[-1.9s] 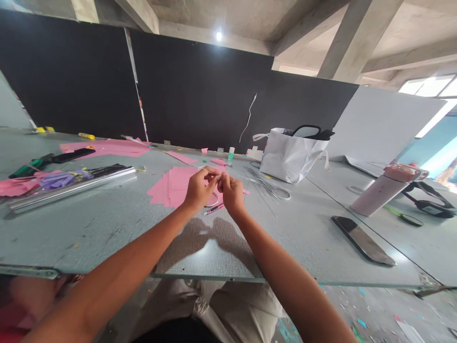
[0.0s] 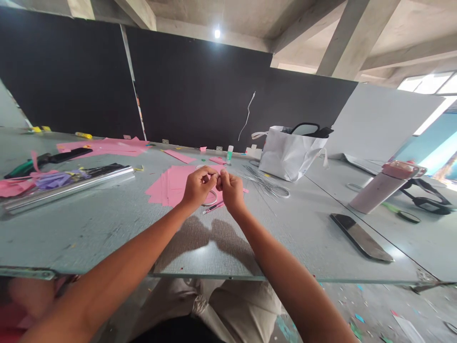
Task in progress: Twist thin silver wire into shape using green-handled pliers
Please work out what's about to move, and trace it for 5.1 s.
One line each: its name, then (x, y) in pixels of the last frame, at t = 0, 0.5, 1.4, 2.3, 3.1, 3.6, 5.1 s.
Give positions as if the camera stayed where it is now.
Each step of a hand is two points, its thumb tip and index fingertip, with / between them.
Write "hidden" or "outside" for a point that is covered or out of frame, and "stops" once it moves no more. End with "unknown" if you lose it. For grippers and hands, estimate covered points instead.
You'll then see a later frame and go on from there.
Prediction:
thin silver wire: (216, 174) (213, 173) (182, 155) (191, 147) (201, 173) (196, 169) (210, 177)
left hand: (217, 175)/(217, 181) (215, 172)/(214, 177) (212, 173)/(211, 179) (212, 174)/(211, 180) (210, 175)/(209, 170) (213, 174)/(209, 178) (216, 177)/(212, 179)
right hand: (220, 166)/(220, 187) (221, 165)/(218, 181) (212, 177)/(212, 187) (214, 180)/(215, 185) stops

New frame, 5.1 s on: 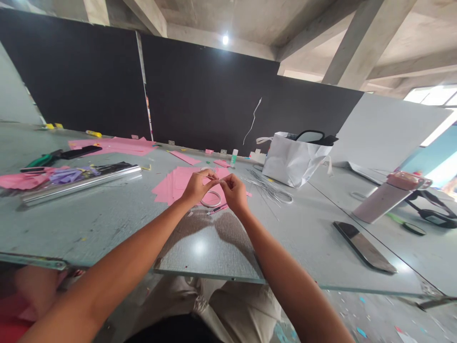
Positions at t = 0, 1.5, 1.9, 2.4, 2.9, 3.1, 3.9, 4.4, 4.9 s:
thin silver wire: (216, 179) (188, 156) (191, 162) (197, 152) (201, 151) (205, 146) (220, 143) (216, 185) (207, 148)
left hand: (222, 180)/(218, 181) (217, 176)/(216, 179) (221, 181)/(219, 183) (219, 184)/(217, 187) (218, 185)/(218, 187) (217, 183)/(216, 186) (218, 183)/(214, 187) (218, 185)/(219, 185) (214, 184)/(213, 188)
right hand: (221, 181)/(222, 186) (221, 178)/(227, 188) (218, 181)/(221, 191) (216, 184)/(221, 192) (218, 185)/(221, 193) (216, 185)/(218, 192) (215, 185)/(218, 193) (217, 187)/(222, 195) (212, 188)/(217, 194)

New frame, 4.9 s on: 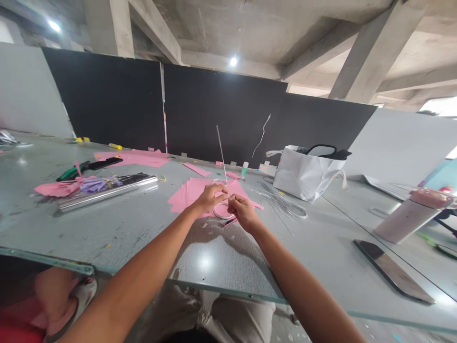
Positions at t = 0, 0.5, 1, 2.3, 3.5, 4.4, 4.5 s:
thin silver wire: (223, 160) (228, 156) (215, 162) (232, 156) (236, 152) (202, 168) (206, 163)
left hand: (229, 195)/(228, 199) (227, 194)/(226, 198) (227, 194)/(228, 197) (223, 190)/(227, 184) (224, 187)/(226, 191) (233, 192)/(232, 195) (233, 191)/(231, 195)
right hand: (227, 199)/(232, 205) (228, 198)/(232, 204) (231, 196)/(233, 203) (235, 194)/(239, 203) (236, 192)/(239, 202) (234, 196)/(239, 204) (234, 196)/(238, 203)

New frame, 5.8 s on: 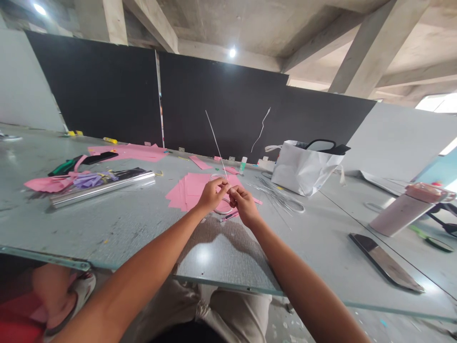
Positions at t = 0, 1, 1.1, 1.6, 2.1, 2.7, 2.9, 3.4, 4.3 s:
thin silver wire: (218, 150) (205, 156) (211, 155) (213, 153) (208, 153) (208, 153) (217, 152) (224, 151) (225, 155)

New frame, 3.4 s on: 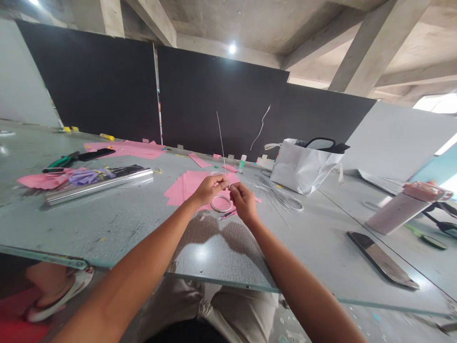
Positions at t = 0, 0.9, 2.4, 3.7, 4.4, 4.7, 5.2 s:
thin silver wire: (223, 149) (224, 153) (197, 132) (81, 87) (115, 84) (185, 123) (177, 125)
green-handled pliers: (63, 161) (63, 161) (63, 161) (132, 204) (219, 181) (248, 193) (234, 196)
left hand: (231, 183)/(224, 191) (231, 186)/(226, 192) (223, 174)/(221, 181) (126, 109)/(129, 115) (178, 132)/(179, 138) (217, 157)/(216, 164) (215, 165)/(214, 172)
right hand: (232, 187)/(229, 193) (233, 190)/(230, 193) (225, 195)/(223, 197) (125, 221)/(137, 204) (217, 174)/(215, 177) (237, 191)/(240, 190) (225, 200)/(229, 200)

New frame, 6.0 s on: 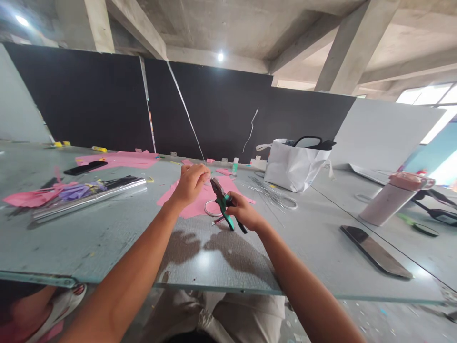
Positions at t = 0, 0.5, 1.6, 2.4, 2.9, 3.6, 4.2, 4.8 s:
thin silver wire: (189, 118) (184, 124) (184, 138) (202, 139) (199, 143) (201, 143) (221, 216) (124, 127)
green-handled pliers: (224, 202) (225, 202) (248, 198) (247, 202) (245, 198) (242, 195) (248, 209) (237, 210)
left hand: (207, 173)/(207, 180) (207, 173)/(209, 179) (216, 176)/(215, 183) (231, 180)/(229, 186) (231, 179)/(230, 185) (231, 175)/(230, 183) (231, 211)/(218, 221) (216, 184)/(219, 189)
right hand: (227, 211)/(229, 205) (227, 211)/(226, 206) (247, 209)/(245, 196) (251, 217)/(251, 209) (247, 215)/(246, 206) (236, 208)/(235, 195) (257, 204)/(243, 200) (227, 227)/(221, 201)

